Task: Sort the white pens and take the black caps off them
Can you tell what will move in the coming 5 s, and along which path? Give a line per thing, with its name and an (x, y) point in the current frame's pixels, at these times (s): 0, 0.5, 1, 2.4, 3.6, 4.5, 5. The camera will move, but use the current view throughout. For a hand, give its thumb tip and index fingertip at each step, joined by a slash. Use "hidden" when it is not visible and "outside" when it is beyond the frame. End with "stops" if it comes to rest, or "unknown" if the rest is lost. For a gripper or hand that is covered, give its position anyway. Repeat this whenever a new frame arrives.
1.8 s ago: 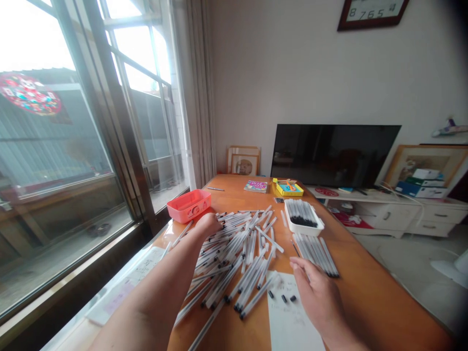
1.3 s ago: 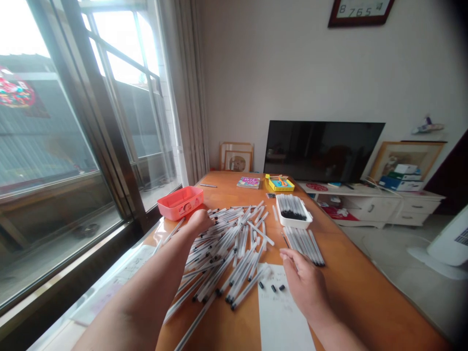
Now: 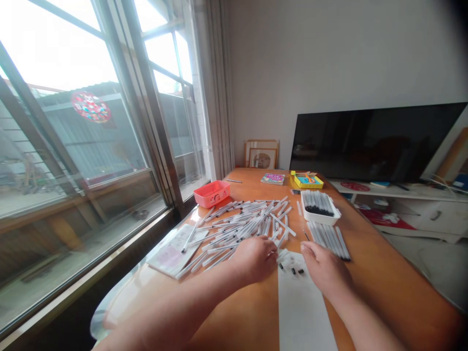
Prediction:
pile of white pens: (245, 224) (245, 224) (245, 224) (245, 224) hidden (260, 231) (258, 236)
thin pen refill: (307, 238) (306, 242) (295, 251) (290, 242) (292, 241) (294, 245) (295, 245)
left hand: (276, 256)/(275, 260) (189, 233)/(189, 232) (190, 236)/(189, 239) (242, 208)/(238, 201) unknown
right hand: (305, 248)/(300, 246) (305, 255)/(304, 263) (303, 255)/(300, 257) (298, 249)/(293, 248) (301, 245)/(295, 244) stops

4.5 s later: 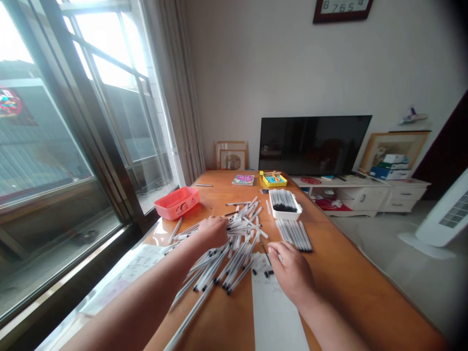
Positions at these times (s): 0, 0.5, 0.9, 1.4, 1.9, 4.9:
pile of white pens: (227, 249) (223, 245) (220, 251) (215, 255) (216, 252) (219, 247)
left hand: (223, 236)/(226, 231) (226, 260)/(230, 245) (227, 272)/(234, 254) (233, 300)/(219, 257) (231, 291)/(219, 252) (213, 231)/(212, 226)
right hand: (274, 250)/(267, 248) (273, 251)/(268, 250) (262, 261)/(259, 258) (259, 272)/(257, 267) (259, 273)/(258, 270) (263, 263)/(261, 269)

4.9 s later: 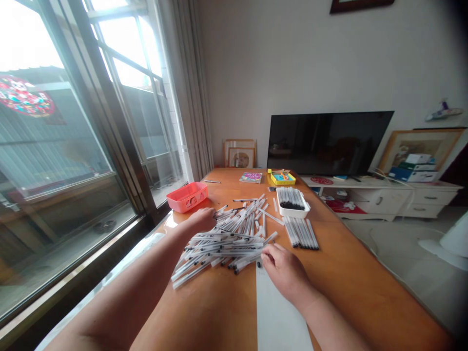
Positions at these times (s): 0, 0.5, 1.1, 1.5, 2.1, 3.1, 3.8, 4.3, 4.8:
white pen: hidden hidden hidden hidden hidden (264, 243) (254, 244) (247, 243) (245, 241)
left hand: (220, 223)/(219, 218) (243, 254)/(237, 246) (243, 257)/(240, 234) (240, 249)/(239, 228) (262, 275)/(253, 238) (254, 251)/(256, 251) (251, 233)/(252, 235) (252, 238)/(251, 241) (252, 235)/(250, 241)
right hand: (267, 255)/(265, 261) (266, 256)/(264, 260) (267, 256)/(265, 259) (279, 246)/(275, 246) (293, 253)/(293, 256) (281, 257)/(280, 258) (265, 247)/(265, 261) (255, 255)/(251, 264) (255, 257)/(249, 247)

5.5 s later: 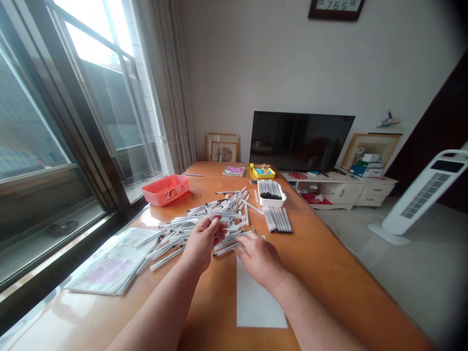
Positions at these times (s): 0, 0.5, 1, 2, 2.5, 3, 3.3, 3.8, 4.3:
white pen: (213, 220) (240, 234) (239, 238) hidden hidden hidden hidden hidden hidden
white pen: hidden hidden hidden hidden hidden hidden hidden (238, 236) (230, 226)
left hand: (221, 217)/(220, 218) (240, 241)/(243, 245) (242, 247)/(242, 248) unknown
right hand: (238, 247)/(236, 244) (257, 221)/(258, 236) (253, 228)/(257, 243) (250, 235)/(254, 250) (247, 237)/(252, 249) (249, 239)/(250, 245) (248, 240)/(249, 246) (255, 231)/(255, 238) (249, 232)/(250, 236)

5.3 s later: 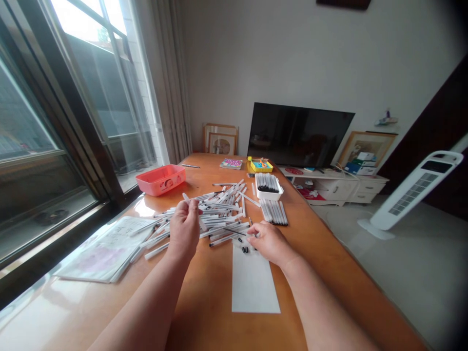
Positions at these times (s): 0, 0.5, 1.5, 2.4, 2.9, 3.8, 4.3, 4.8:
white pen barrel: (250, 200) (250, 200) (250, 200) (243, 198) (241, 195) (253, 217) (256, 216) (240, 227)
left hand: (199, 202)/(201, 209) (238, 243)/(236, 248) (245, 250)/(243, 233) (234, 237)/(234, 240) (223, 239)/(229, 238) (222, 225)/(223, 228) (229, 231)/(226, 231) (233, 215)/(239, 218)
right hand: (251, 237)/(249, 236) (279, 217)/(275, 213) (278, 215)/(279, 209) (251, 201)/(251, 201) (244, 202)/(245, 204) (256, 222)/(257, 227) (258, 218)/(258, 224) (245, 222)/(238, 230)

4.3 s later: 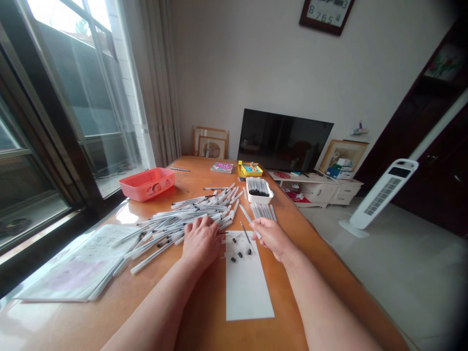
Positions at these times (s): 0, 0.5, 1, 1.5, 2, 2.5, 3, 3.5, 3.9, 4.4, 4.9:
white pen barrel: (249, 220) (235, 232) (225, 230) (198, 216) (215, 212) hidden hidden hidden hidden hidden hidden
left hand: (222, 236)/(219, 236) (228, 220)/(233, 223) (221, 216)/(221, 221) (200, 207)/(198, 216) (223, 219)/(224, 221) (232, 238)/(233, 239) (231, 241)/(229, 249) stops
right hand: (251, 223)/(251, 228) (239, 226)/(232, 235) (228, 234)/(231, 247) (231, 241)/(234, 249) (238, 229)/(234, 231) (247, 219)/(252, 234) (246, 222)/(250, 237) (245, 224)/(248, 239) (245, 224)/(249, 239) (245, 226)/(248, 238) (245, 228)/(248, 238)

